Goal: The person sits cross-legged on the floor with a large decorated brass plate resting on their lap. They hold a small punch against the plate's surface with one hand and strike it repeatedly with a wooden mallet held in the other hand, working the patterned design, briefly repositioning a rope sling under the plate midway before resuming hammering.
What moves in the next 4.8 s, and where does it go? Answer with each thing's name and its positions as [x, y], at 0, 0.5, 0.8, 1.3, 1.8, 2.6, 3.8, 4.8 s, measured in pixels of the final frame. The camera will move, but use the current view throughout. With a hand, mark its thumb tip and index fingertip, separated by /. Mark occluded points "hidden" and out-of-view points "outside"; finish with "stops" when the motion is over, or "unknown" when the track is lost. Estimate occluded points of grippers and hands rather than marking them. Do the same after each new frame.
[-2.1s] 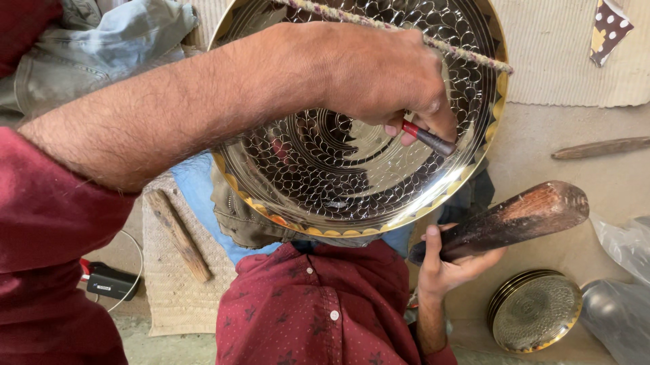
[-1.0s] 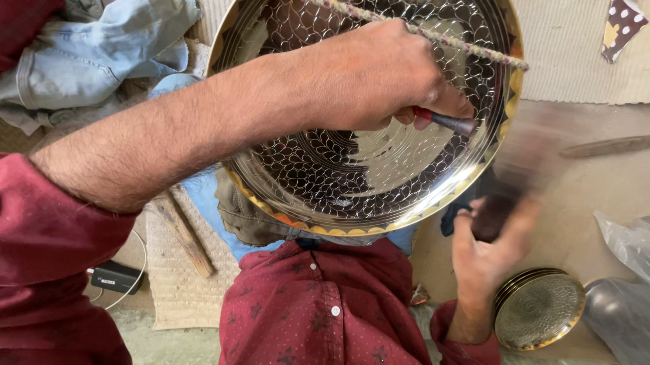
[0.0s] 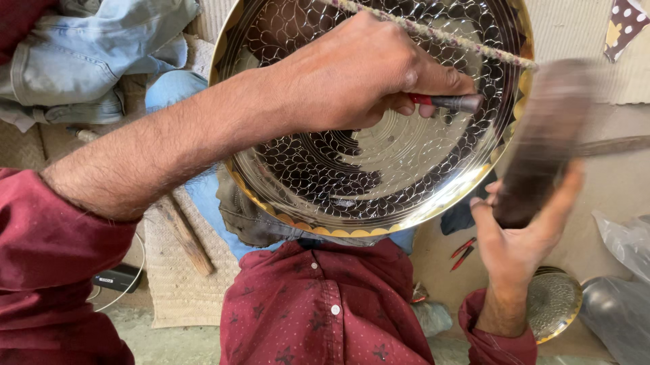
small metal punch with red band: [445, 101] [442, 84] [422, 50] [435, 83] [436, 101] [419, 60] [365, 57] [404, 73]
dark wooden mallet: [543, 147] [566, 105] [545, 99] [544, 131] [517, 140] [544, 85] [585, 54] [540, 79]
left hand: [414, 111]/[472, 84] [402, 101]/[462, 59] [399, 78]/[432, 27] [392, 103]/[459, 66] [404, 115]/[474, 81] [390, 84]/[432, 33] [366, 78]/[362, 31] [379, 98]/[407, 51]
right hand: [483, 199]/[570, 165] [508, 180]/[592, 132] [513, 171]/[595, 125] [491, 190]/[572, 165] [514, 196]/[588, 171] [535, 153]/[596, 87] [552, 120]/[566, 82] [546, 133]/[571, 107]

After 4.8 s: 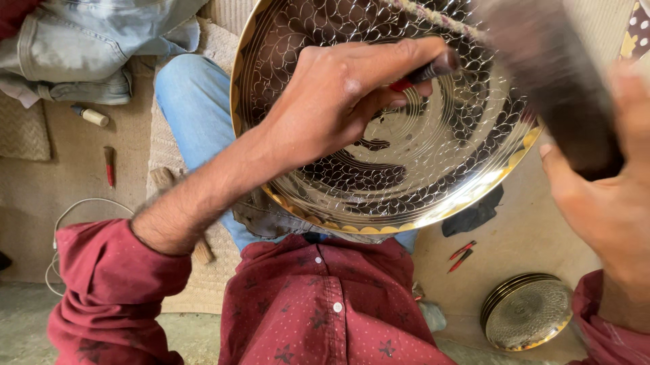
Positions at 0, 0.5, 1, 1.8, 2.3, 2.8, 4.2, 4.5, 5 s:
small metal punch with red band: [427, 71] [403, 61] [372, 66] [364, 73] [339, 88] [395, 78] [346, 103] [353, 102] [347, 100]
dark wooden mallet: [559, 86] [589, 66] [485, 51] [487, 48] [461, 52] [573, 38] [459, 50] [456, 42] [445, 78]
left hand: [398, 95]/[434, 48] [386, 84]/[405, 35] [375, 81]/[374, 29] [370, 87]/[363, 54] [361, 92]/[335, 70] [386, 98]/[401, 52] [370, 106]/[341, 92] [370, 112]/[347, 95] [365, 121]/[334, 117]
right hand: [559, 141]/[587, 116] [556, 110]/[569, 80] [585, 116]/[575, 48] [579, 112]/[561, 57] [597, 91]/[528, 15] [596, 109]/[592, 86] [631, 68]/[505, 1] [646, 72]/[517, 14] [623, 82]/[479, 43]

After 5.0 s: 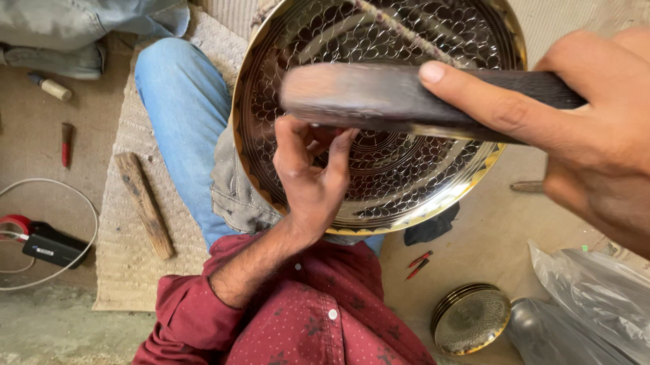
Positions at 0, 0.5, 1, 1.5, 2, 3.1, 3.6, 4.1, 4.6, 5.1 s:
small metal punch with red band: [334, 107] [329, 105] [323, 102] hidden hidden [362, 83] [367, 81] [398, 80] [366, 83] [385, 80]
dark wooden mallet: [427, 99] [410, 107] [435, 68] [413, 94] [428, 49] [474, 47] [502, 45] [518, 64] [494, 58] [540, 74]
left hand: [348, 129]/[320, 122] [344, 129]/[303, 116] [355, 99]/[314, 97] [354, 116]/[323, 106] [362, 98]/[327, 78] [376, 89]/[359, 66] [379, 90]/[369, 67] [397, 98]/[406, 59] [378, 99]/[363, 64] [389, 96]/[387, 54]
right hand: [565, 123]/[460, 74] [549, 128]/[432, 76] [559, 102]/[480, 41] [556, 103]/[466, 57] [561, 99]/[485, 35] [552, 100]/[497, 41] [562, 101]/[533, 36] [559, 115]/[560, 49] [582, 109]/[562, 35] [570, 120]/[544, 41]

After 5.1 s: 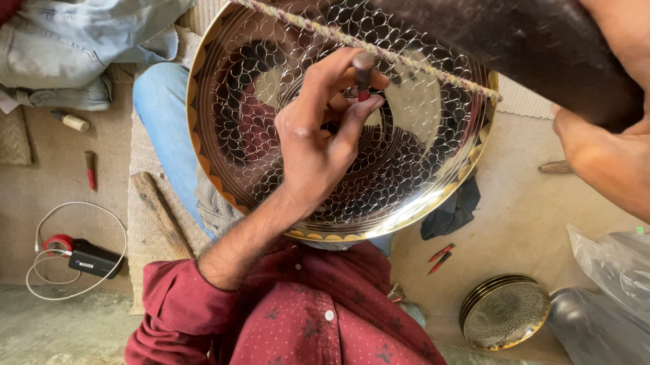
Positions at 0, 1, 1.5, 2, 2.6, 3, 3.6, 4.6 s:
small metal punch with red band: [363, 78] [386, 87] [419, 99] [370, 80] [398, 93] [422, 115] [418, 117] hidden
dark wooden mallet: [528, 51] [554, 75] [549, 103] [513, 102] [554, 103] [559, 127] [555, 137] [509, 210]
left hand: [371, 93]/[358, 52] [386, 103]/[387, 59] [398, 117]/[432, 75] [379, 105]/[376, 59] [388, 114]/[400, 76] [392, 130]/[438, 95] [390, 134]/[431, 98] [403, 278]/[474, 325]
right hand: [571, 98]/[525, 15] [543, 118]/[548, 45] [530, 162]/[572, 96] [514, 154]/[567, 111] [533, 157]/[585, 89] [495, 181]/[573, 125] [491, 185]/[581, 132] [418, 214]/[493, 214]

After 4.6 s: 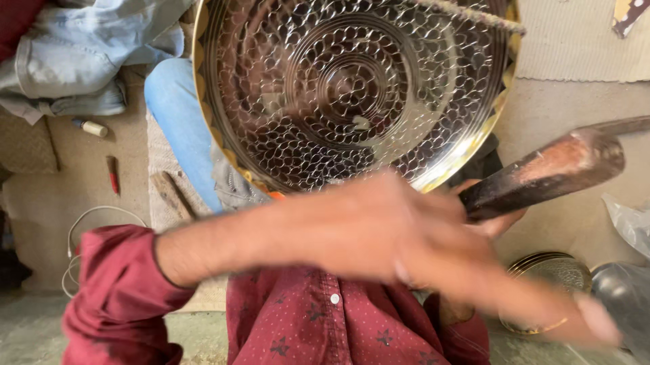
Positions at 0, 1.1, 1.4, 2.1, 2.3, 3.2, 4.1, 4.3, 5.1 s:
small metal punch with red band: hidden [401, 58] [409, 83] [415, 90] [421, 96] [421, 133] [418, 127] [417, 134] [414, 145]
dark wooden mallet: [538, 177] [491, 174] [546, 171] [594, 147] [539, 113] [463, 167] [543, 207] [470, 175] [479, 184]
left hand: [430, 250]/[513, 289] [396, 84]/[424, 34] [394, 103]/[420, 54] [394, 113]/[428, 69] [393, 114]/[440, 71] [383, 138]/[455, 126] [387, 139]/[447, 117] [379, 141]/[446, 126] [398, 156]/[445, 144]
right hand: [440, 193]/[521, 183] [420, 192]/[461, 172] [447, 200]/[501, 184] [506, 189]/[571, 171] [483, 185]/[536, 144] [437, 212]/[498, 191] [451, 215]/[550, 213] [449, 216]/[510, 205] [439, 185]/[505, 176]

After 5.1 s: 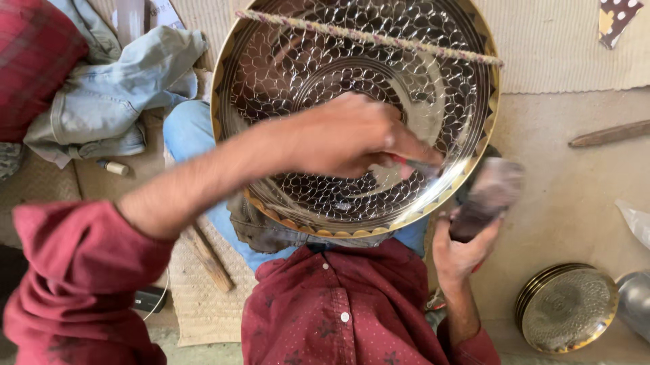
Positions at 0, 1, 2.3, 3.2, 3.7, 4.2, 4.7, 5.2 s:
large patterned brass plate: [355, 105] [355, 105] [418, 102] outside [589, 294] [570, 305] hidden hidden
small metal punch with red band: [416, 165] [329, 240] [292, 181] [274, 196] [238, 211] [211, 164] [128, 30] outside
left hand: [402, 177]/[446, 163] [359, 271]/[352, 245] [302, 184]/[289, 162] [270, 190]/[276, 180] [248, 199]/[246, 199] [236, 136]/[233, 137] outside outside
right hand: [446, 201]/[510, 189] [452, 62]/[460, 57] [545, 134]/[509, 101] outside outside/[603, 322] [496, 276]/[481, 262] [415, 230]/[428, 218] [451, 185]/[481, 171]

